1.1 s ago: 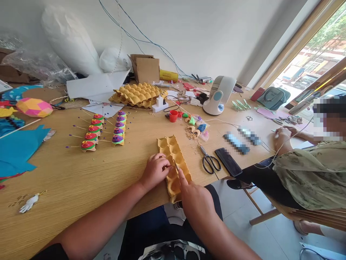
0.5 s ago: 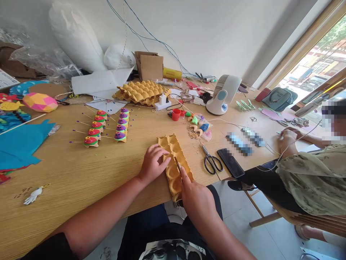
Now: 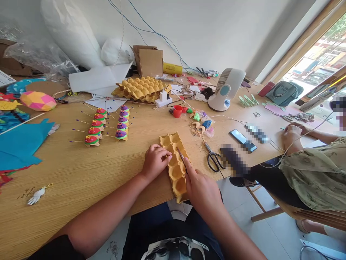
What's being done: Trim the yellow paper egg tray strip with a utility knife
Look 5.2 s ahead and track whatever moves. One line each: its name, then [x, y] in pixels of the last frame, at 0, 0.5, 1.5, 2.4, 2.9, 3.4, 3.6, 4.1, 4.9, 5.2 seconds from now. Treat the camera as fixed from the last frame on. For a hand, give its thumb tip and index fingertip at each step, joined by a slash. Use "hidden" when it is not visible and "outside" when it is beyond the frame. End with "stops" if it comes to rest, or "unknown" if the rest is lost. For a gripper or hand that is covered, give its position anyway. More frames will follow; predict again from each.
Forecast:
right hand: [188, 176]/[186, 159] [185, 176]/[184, 160] [190, 181]/[183, 161] [191, 181]/[183, 161] [188, 179]/[181, 160] [187, 179]/[180, 160] [189, 183]/[182, 162] [188, 179]/[181, 160] [197, 185]/[188, 163] [190, 180]/[184, 163]

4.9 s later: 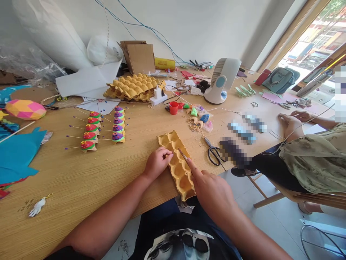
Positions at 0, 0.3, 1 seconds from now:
right hand: [199, 180]/[189, 160] [192, 176]/[185, 159] [194, 176]/[185, 158]

